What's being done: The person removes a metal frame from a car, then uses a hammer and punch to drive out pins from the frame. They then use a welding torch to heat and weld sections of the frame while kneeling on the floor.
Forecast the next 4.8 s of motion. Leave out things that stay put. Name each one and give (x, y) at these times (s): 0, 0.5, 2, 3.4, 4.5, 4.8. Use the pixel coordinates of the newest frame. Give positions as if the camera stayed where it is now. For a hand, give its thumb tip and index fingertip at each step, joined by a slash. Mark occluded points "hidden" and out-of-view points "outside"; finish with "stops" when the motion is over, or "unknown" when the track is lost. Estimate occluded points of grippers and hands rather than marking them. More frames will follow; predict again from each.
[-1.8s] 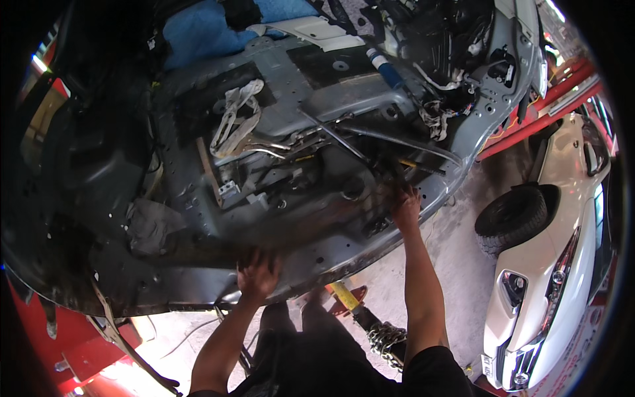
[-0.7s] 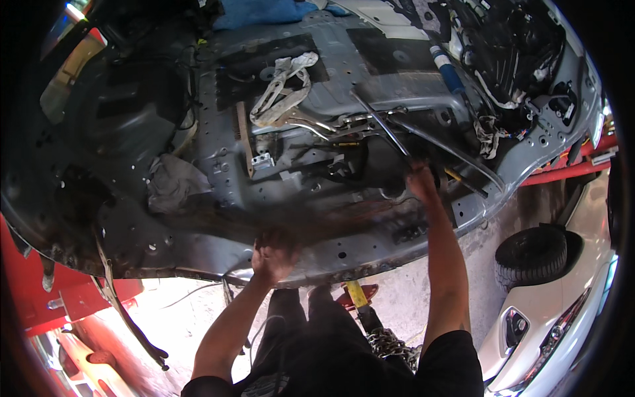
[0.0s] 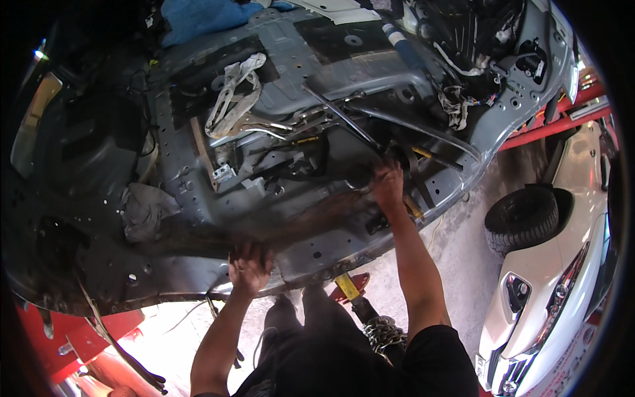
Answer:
long steel punch bar: (350, 123) (350, 123) (371, 71) (338, 202) (271, 388) outside
left hand: (266, 254)/(261, 243) (266, 254)/(258, 244) (273, 253)/(264, 242) (278, 247)/(266, 234) (286, 174)/(279, 164) (339, 356)/(349, 341)
right hand: (377, 174)/(378, 158) (405, 160)/(406, 143) (369, 72)/(366, 70) (336, 223)/(337, 212) (264, 396)/(269, 392) outside

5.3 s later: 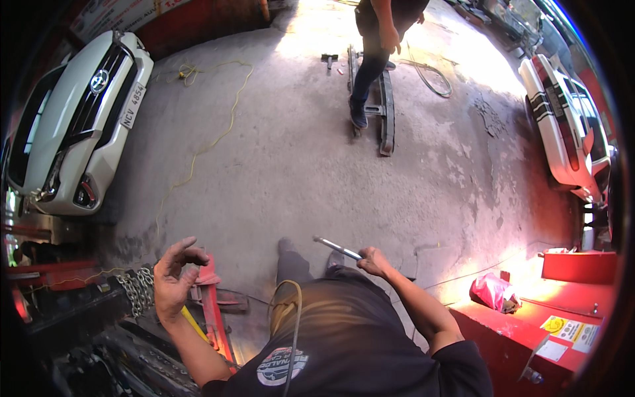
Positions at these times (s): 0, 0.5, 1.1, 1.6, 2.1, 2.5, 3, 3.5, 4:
long steel punch bar: (349, 253) (389, 263) (381, 246) (414, 211) (417, 211) (418, 220) (433, 195) (458, 171) (427, 122)
left hand: (200, 271)/(193, 240) (74, 267)/(75, 276) (118, 86)/(119, 88) outside outside (352, 16)/(357, 22) (369, 91)/(361, 97) (363, 126)/(359, 134) (385, 117)/(379, 126)
right hand: (360, 262)/(362, 260) (385, 268)/(384, 271) (378, 254)/(377, 256) (413, 220)/(412, 223) (418, 220)/(416, 223) (419, 228)/(416, 230) (434, 204)/(433, 202) (462, 178)/(461, 180) (439, 128)/(432, 125)

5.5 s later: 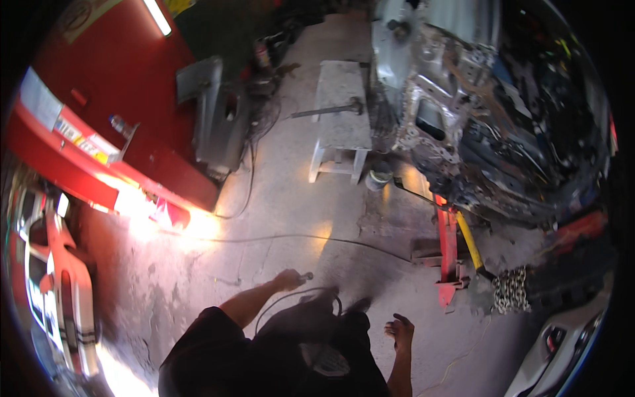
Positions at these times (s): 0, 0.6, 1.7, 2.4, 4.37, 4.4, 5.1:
long steel punch bar: (301, 278) (256, 289) (274, 175) (323, 338) outside outside outside
ball-peen hammer: (332, 109) (332, 109) (288, 279) (208, 331) outside outside outside
left hand: (306, 283)/(295, 285) (270, 275)/(262, 284) (273, 188)/(268, 185) (314, 340)/(316, 332) outside outside outside
right hand: (395, 320)/(393, 315) (338, 143)/(342, 138) (261, 278)/(271, 286) (210, 322)/(209, 321) outside outside outside

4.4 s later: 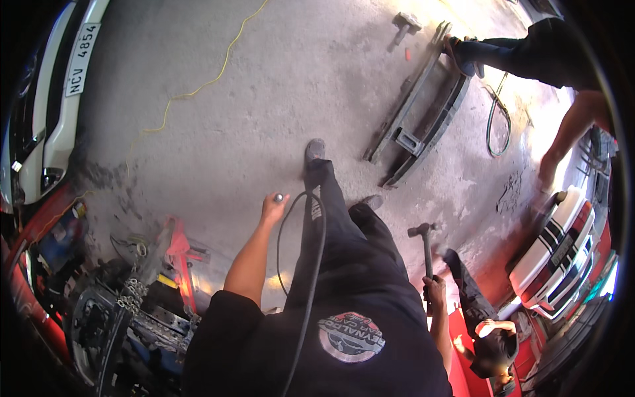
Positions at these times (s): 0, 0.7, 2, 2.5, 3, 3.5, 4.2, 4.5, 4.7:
long steel punch bar: (279, 199) (317, 194) (428, 217) (429, 170) (435, 162) (448, 156) (440, 156) stops
ball-peen hammer: (428, 260) (467, 224) (474, 235) (453, 173) (452, 173) (486, 198) (477, 203) (486, 203) (490, 203)
left hand: (288, 196)/(281, 202) (325, 184)/(321, 190) (427, 210)/(426, 212) (431, 162)/(430, 167) (442, 157)/(437, 163) (450, 154)/(447, 157) (443, 154)/(439, 156) stops
right hand: (425, 278)/(426, 279) (463, 239)/(463, 242) (484, 250)/(485, 248) (451, 178)/(453, 179) (449, 173)/(449, 171) (483, 191)/(487, 176) (476, 193)/(476, 185) (507, 220)/(510, 219) (478, 189)/(475, 186)

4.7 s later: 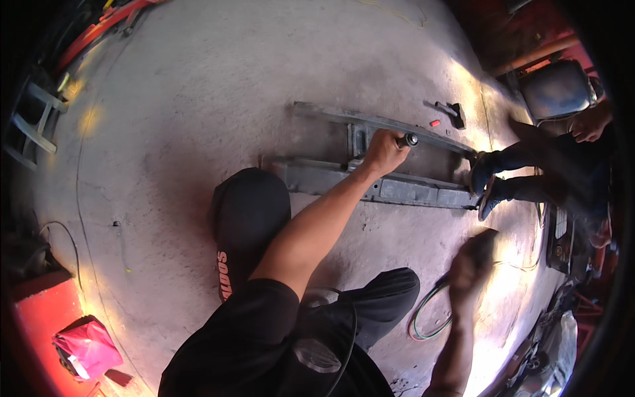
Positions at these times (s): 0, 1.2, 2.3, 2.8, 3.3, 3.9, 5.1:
long steel punch bar: (402, 142) (418, 146) (402, 121) (392, 140) (393, 148) (374, 128) (418, 159)
ball-peen hammer: (516, 218) (426, 251) (465, 276) (431, 259) (529, 282) (457, 245) (460, 263)
left hand: (413, 140)/(405, 141) (433, 149)/(413, 157) (417, 127)/(403, 139) (407, 145)/(388, 153) (407, 150)/(390, 158) (389, 141)/(377, 152) (432, 164)/(414, 167)
right hand: (444, 248)/(444, 235) (401, 283)/(404, 278) (428, 297)/(429, 298) (402, 290)/(405, 289) (473, 293)/(481, 280) (426, 286)/(429, 286) (427, 294)/(430, 290)

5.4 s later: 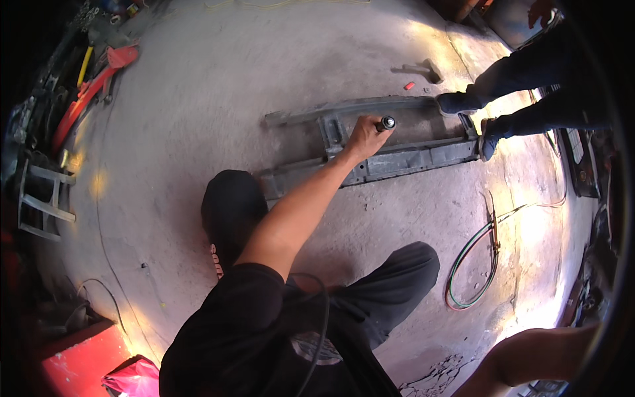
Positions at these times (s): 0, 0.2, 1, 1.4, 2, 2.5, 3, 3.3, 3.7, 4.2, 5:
long steel punch bar: (381, 126) (383, 128) (339, 113) (341, 122) (357, 127) (323, 103) (335, 117) (338, 125) (351, 127) (331, 110) (380, 120)
ball-peen hammer: (505, 226) (545, 237) (414, 216) (407, 209) (431, 214) (450, 219) (414, 222) (419, 203) (428, 207) (439, 212) (459, 212)
left hand: (396, 124)/(378, 133) (395, 126)/(378, 133) (356, 112)/(343, 127) (357, 122)/(344, 134) (371, 125)/(354, 136) (338, 105)/(330, 119) (351, 117)/(338, 130) (353, 125)/(341, 137) (365, 123)/(351, 137) (347, 109)/(338, 122) (395, 121)/(381, 131)
right hand: (576, 311)/(591, 289) (448, 217)/(451, 207) (393, 259)/(396, 258) (389, 253)/(392, 249) unknown

